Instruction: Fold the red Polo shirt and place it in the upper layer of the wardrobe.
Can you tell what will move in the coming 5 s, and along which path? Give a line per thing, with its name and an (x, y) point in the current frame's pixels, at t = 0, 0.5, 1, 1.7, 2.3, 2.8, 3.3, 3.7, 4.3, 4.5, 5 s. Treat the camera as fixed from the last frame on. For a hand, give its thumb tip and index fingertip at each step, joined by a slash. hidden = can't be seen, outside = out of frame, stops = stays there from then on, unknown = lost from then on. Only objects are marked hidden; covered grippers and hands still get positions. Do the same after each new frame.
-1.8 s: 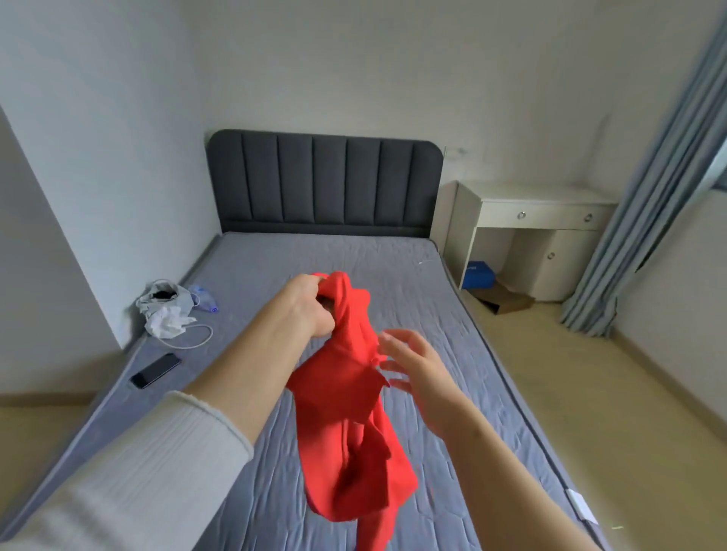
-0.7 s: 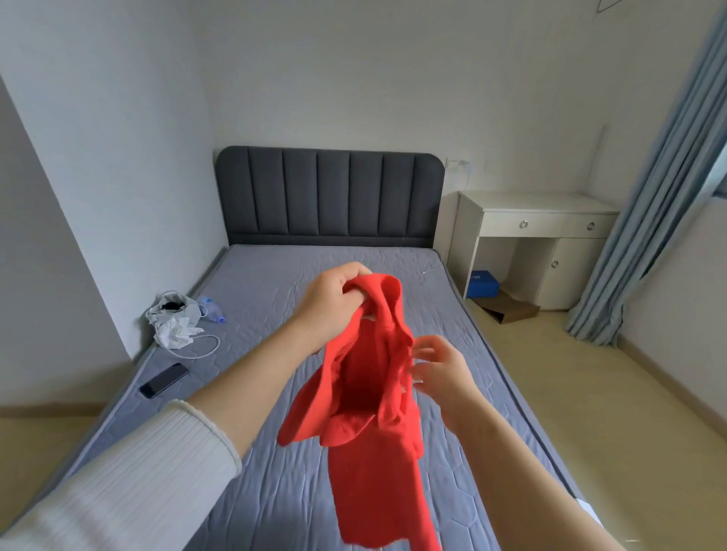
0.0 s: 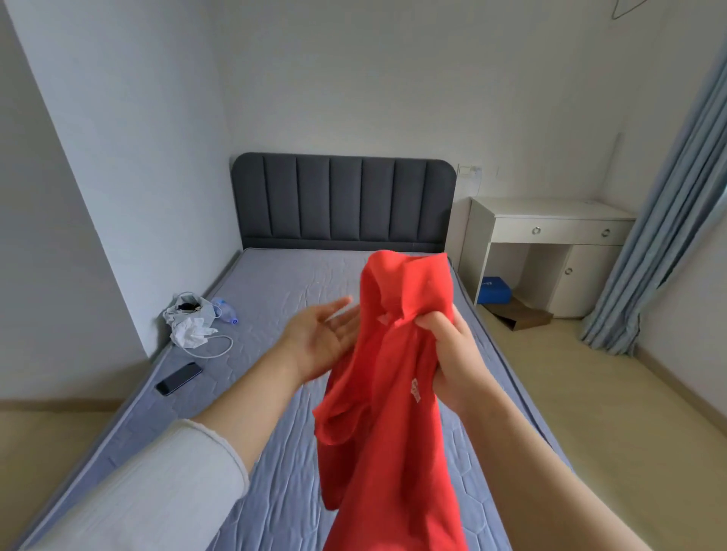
red polo shirt: (392, 398) (425, 390) (394, 423) (385, 514) (385, 502) (384, 518) (386, 541) (384, 542) outside stops
left hand: (342, 316)/(356, 307) (419, 396)/(411, 364) (360, 334)/(352, 320) (334, 410)/(347, 402) (340, 420)/(347, 418) (370, 430)/(361, 409) outside outside outside outside outside
right hand: (411, 322)/(402, 308) (448, 308)/(423, 297) (451, 355)/(471, 320) (460, 439)/(454, 435) (442, 435)/(435, 433) (408, 452)/(420, 423) outside outside outside outside outside

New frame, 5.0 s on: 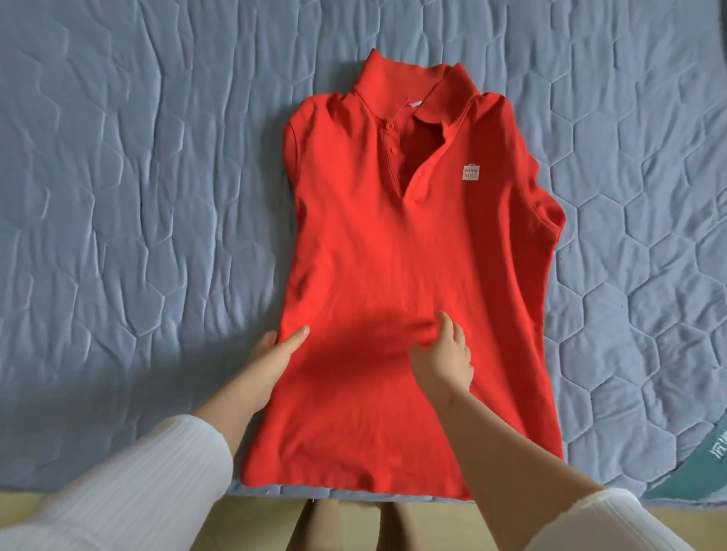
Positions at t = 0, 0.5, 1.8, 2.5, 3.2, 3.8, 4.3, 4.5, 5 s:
red polo shirt: (411, 290) (402, 275) (394, 269) (417, 274) (413, 256) (421, 247) (420, 242) (416, 239) (424, 229)
left hand: (310, 326)/(297, 331) (305, 167)/(341, 182) (222, 200)/(219, 188) (438, 242)/(435, 206) (478, 188)/(470, 177) (496, 195)/(497, 172) (535, 230)/(548, 202) (538, 241)/(556, 208) (483, 152)/(514, 168)
right hand: (417, 345)/(437, 308) (368, 263)/(399, 228) (363, 265)/(395, 225) (570, 231)/(569, 225) (497, 190)/(478, 216) (606, 189)/(608, 172) (572, 230)/(589, 233) (587, 237)/(601, 241) (494, 214)/(490, 174)

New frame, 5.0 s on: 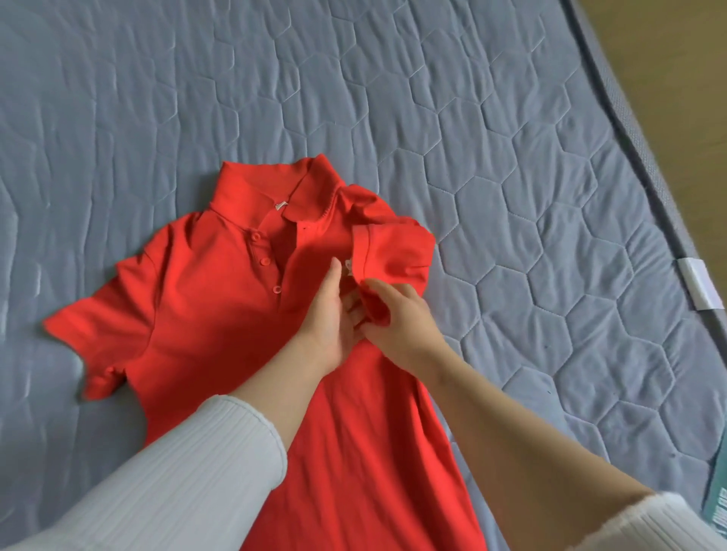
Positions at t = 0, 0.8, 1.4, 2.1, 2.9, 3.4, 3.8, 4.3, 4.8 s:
red polo shirt: (284, 358) (289, 364) (279, 365) (301, 384) (321, 407) (250, 434) (231, 410) (237, 417) (219, 426)
left hand: (340, 256)/(375, 269) (113, 355)/(145, 372) (97, 327)/(95, 322) (259, 328)/(237, 290) (413, 308)/(402, 284) (266, 299)/(251, 299) (154, 326)/(140, 268) (175, 496)/(153, 473) outside
right hand: (369, 319)/(360, 273) (192, 381)/(220, 340) (193, 379)/(220, 342) (270, 352)/(266, 337) (410, 438)/(431, 440) (310, 504)/(305, 486) outside/(166, 506) outside outside

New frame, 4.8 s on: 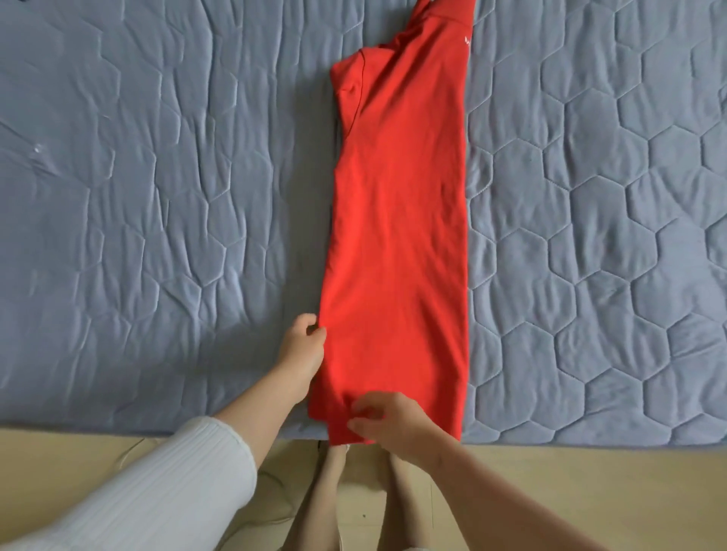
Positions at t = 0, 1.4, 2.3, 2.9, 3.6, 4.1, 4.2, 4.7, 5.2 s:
red polo shirt: (398, 233) (393, 280) (371, 413) (406, 220) (397, 244) (395, 238) (395, 226) (395, 83) (385, 284)
left hand: (323, 326)/(326, 322) (297, 427)/(293, 448) (242, 508)/(212, 548) (330, 113)/(352, 125) (338, 287)/(314, 275) (363, 240)/(359, 245) (359, 228)/(356, 228) (307, 125)/(308, 130) (341, 303)/(327, 302)
right hand: (351, 420)/(347, 421) (452, 438)/(449, 431) outside (537, 145)/(502, 158) (454, 296)/(452, 293) (430, 226)/(430, 245) (436, 216)/(434, 228) (473, 108)/(475, 114) (435, 283)/(457, 275)

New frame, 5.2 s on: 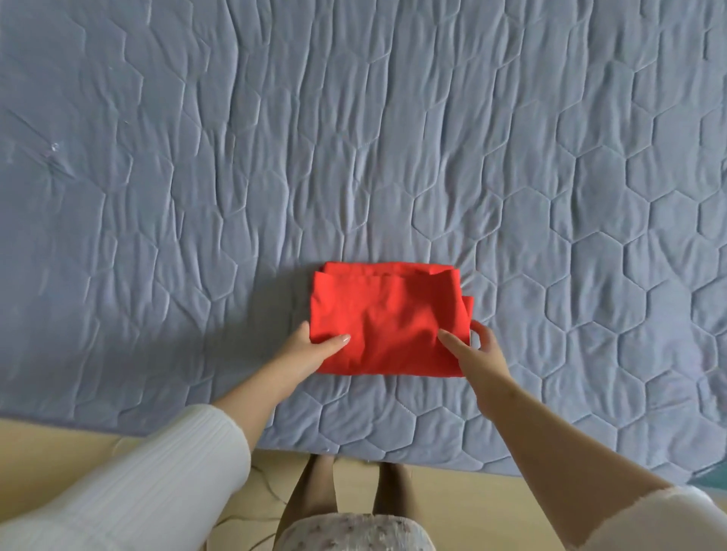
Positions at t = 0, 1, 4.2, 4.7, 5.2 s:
left hand: (347, 335)/(333, 330) (375, 312)/(373, 280) unknown
right hand: (438, 327)/(458, 317) (408, 300)/(426, 271) unknown

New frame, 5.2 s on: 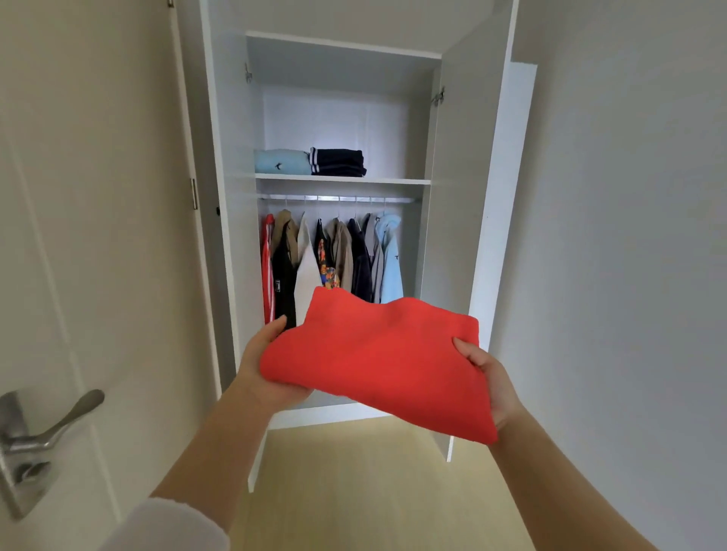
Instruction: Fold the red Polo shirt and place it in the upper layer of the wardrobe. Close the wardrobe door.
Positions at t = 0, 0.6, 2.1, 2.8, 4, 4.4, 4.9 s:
red polo shirt: (384, 358) (377, 263) (384, 174) (387, 173) (377, 171) stops
left hand: (293, 317)/(307, 328) (345, 242)/(346, 246) (373, 168)/(374, 156) (372, 160)/(372, 160) (363, 172)/(360, 157) (363, 173)/(360, 158) (358, 182)/(352, 169)
right hand: (449, 344)/(428, 339) (420, 243)/(400, 244) (394, 166)/(395, 163) (395, 168)/(395, 167) (369, 177)/(362, 170) (370, 171)/(366, 167) (370, 182)/(370, 173)

